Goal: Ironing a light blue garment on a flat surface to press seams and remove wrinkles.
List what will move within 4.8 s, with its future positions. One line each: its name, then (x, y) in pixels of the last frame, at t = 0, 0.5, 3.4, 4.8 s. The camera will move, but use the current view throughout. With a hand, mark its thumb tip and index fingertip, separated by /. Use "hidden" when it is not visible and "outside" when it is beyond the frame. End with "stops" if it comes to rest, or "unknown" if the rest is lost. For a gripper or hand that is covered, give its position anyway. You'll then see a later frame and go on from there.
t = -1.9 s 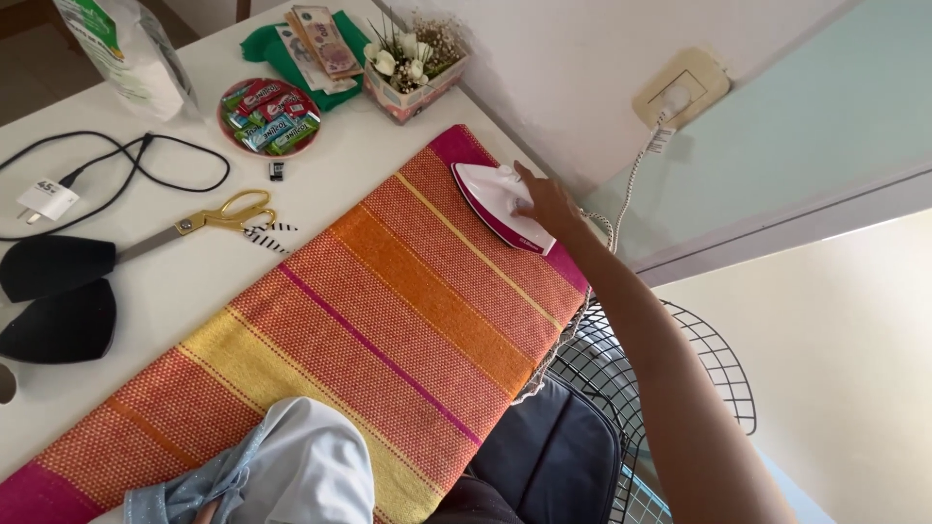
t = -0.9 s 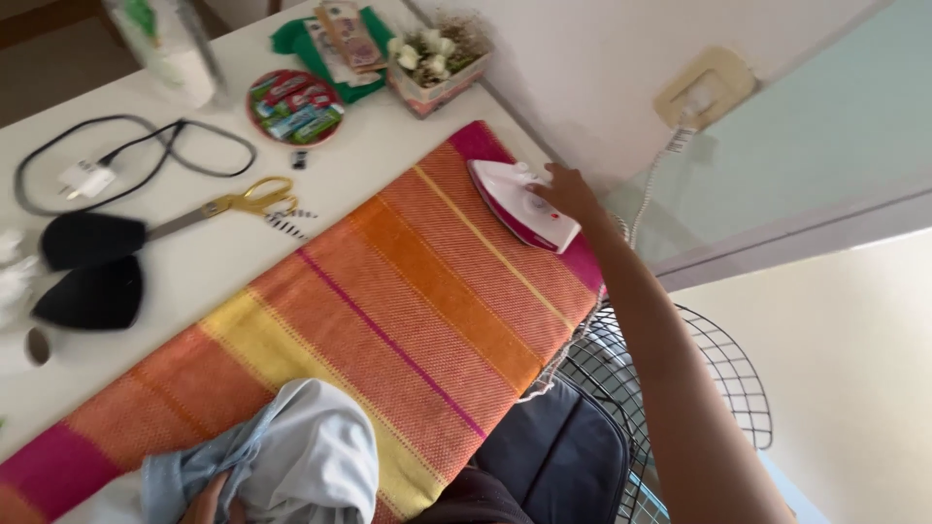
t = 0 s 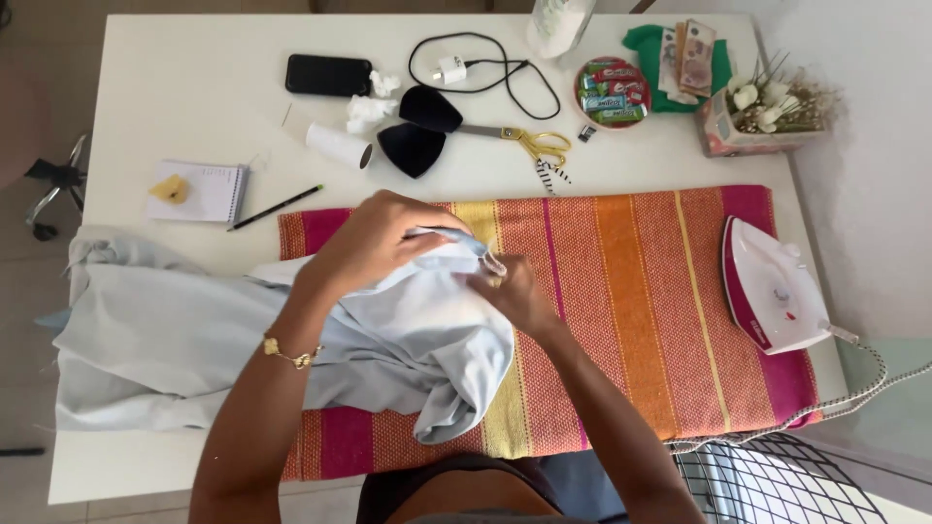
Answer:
light blue garment: (277, 338) (390, 355) (396, 331) (424, 312)
left hand: (445, 249)/(473, 237) (578, 300)/(588, 276) unknown
right hand: (462, 285)/(474, 288) (627, 379)/(615, 362) (655, 336)/(678, 308) (708, 304)/(708, 326)

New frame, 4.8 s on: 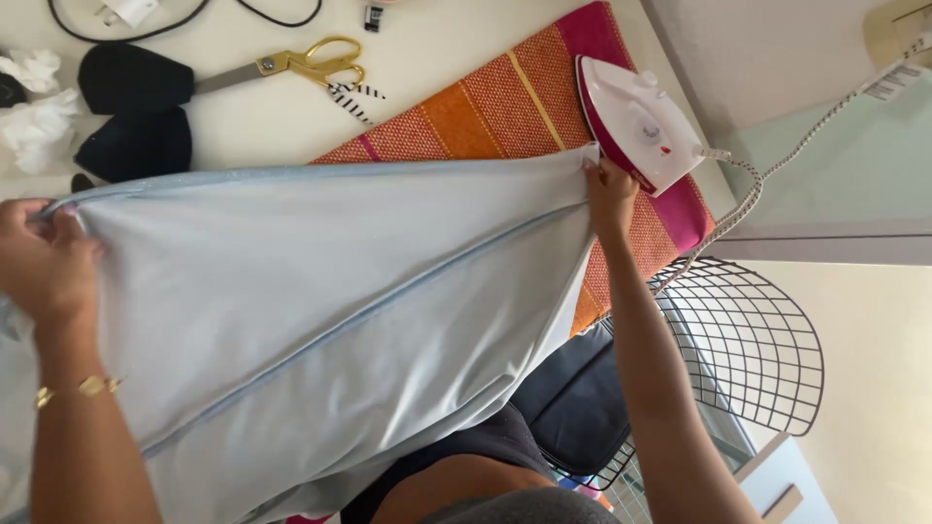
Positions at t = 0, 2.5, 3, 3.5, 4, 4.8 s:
light blue garment: (299, 335) (254, 359) (283, 334) (296, 333) (303, 322) (313, 313)
left hand: (61, 218)/(55, 207) outside unknown
right hand: (590, 162)/(597, 186) (620, 272)/(627, 279) (588, 232)/(613, 222) (589, 234)/(601, 230) (573, 217)/(591, 212) (584, 257)/(601, 243)

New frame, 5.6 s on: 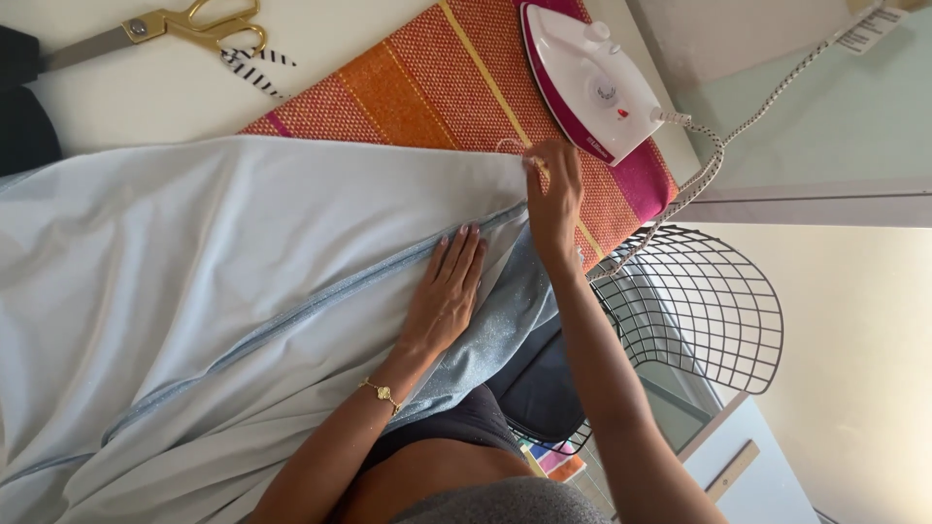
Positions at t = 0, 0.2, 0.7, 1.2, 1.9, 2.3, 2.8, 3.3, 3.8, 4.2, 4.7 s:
white and magenta iron: (591, 86) (591, 86) (591, 86) (591, 86) (591, 86) (591, 86) (592, 124) (663, 156) (663, 156) (649, 146) (584, 196)
right hand: (527, 159)/(526, 156) (493, 234)/(484, 227) (494, 243)/(488, 232) (501, 246)/(498, 223) (529, 234)/(513, 209) (591, 162)/(586, 145) (602, 100)/(613, 88) (572, 83)/(582, 41) (561, 64)/(616, 8) (656, 130)/(685, 139) (605, 210)/(614, 181)

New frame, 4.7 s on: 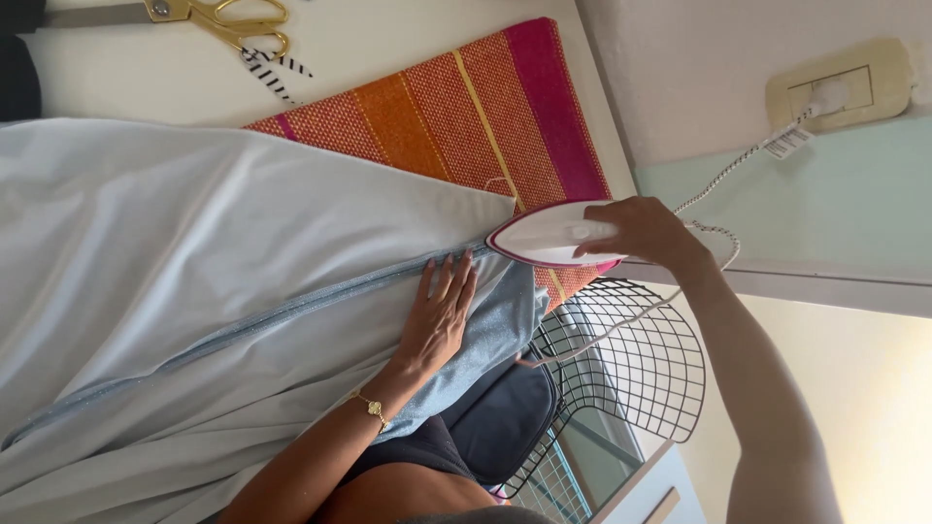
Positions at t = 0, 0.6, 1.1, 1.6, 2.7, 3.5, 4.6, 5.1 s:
white and magenta iron: (561, 234) (536, 217) (502, 227) (478, 237) (414, 263) (406, 271) (360, 282) (374, 284)
light blue garment: (240, 320) (240, 320) (240, 320) (240, 320) (160, 379) (140, 377) (153, 374) (153, 374)
left hand: (458, 312)/(473, 270) (447, 323)/(455, 282) (431, 323)/(431, 282) (369, 326)/(366, 286) (232, 352)/(236, 319) (108, 334)/(86, 344) (263, 349)/(275, 323) (265, 347)/(260, 315)
right hand: (576, 250)/(584, 226) (546, 248)/(543, 218) (519, 254)/(510, 224) (490, 267)/(493, 233) (430, 284)/(435, 249) (423, 288)/(436, 257) (375, 298)/(390, 265) (388, 306)/(401, 269)

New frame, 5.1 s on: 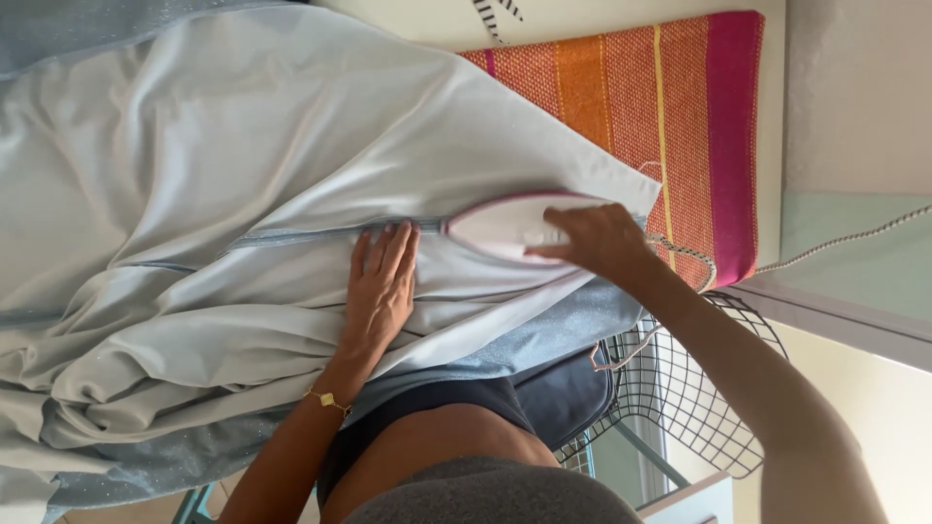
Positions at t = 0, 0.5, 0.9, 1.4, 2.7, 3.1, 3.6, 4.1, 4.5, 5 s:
white and magenta iron: (527, 229) (524, 229) (521, 214) (552, 219) (591, 231) (611, 218) (557, 224) (646, 216) (644, 222) (598, 219)
left hand: (410, 259)/(417, 228) (410, 262)/(423, 228) (409, 260)/(422, 229) (407, 262)/(421, 228) (462, 271)/(470, 230) stops
right hand: (527, 254)/(546, 223) (528, 259)/(549, 229) (528, 236)/(549, 206) (556, 243)/(575, 214) (595, 257)/(610, 232) (619, 235)/(639, 210) (560, 243)/(586, 213) (652, 231)/(677, 207) (651, 239)/(669, 217) (605, 243)/(620, 209)

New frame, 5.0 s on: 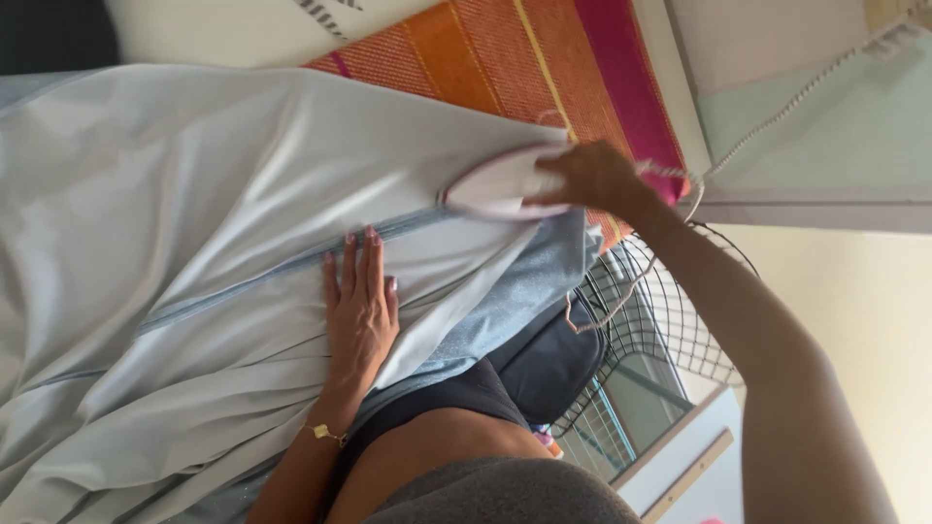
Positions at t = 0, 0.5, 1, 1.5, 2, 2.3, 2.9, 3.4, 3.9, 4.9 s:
white and magenta iron: (520, 183) (429, 222) (378, 236) (356, 242) (421, 215) (459, 204) (512, 188) (627, 132) (640, 122) (640, 122)
left hand: (392, 278)/(379, 236) (346, 297)/(317, 258) (296, 297)/(248, 264) (290, 299)/(236, 272) (293, 299)/(243, 268) (372, 282)/(347, 243) (397, 279)/(370, 235) (417, 275)/(394, 229) (443, 275)/(432, 225) (427, 271)/(400, 224)
right hand: (532, 206)/(537, 167) (436, 247)/(446, 208) (383, 266)/(393, 223) (363, 269)/(376, 227) (426, 233)/(450, 202) (470, 224)/(482, 190) (524, 212)/(537, 180) (623, 124)/(651, 104) (495, 230)/(506, 185) (428, 223)/(447, 216)

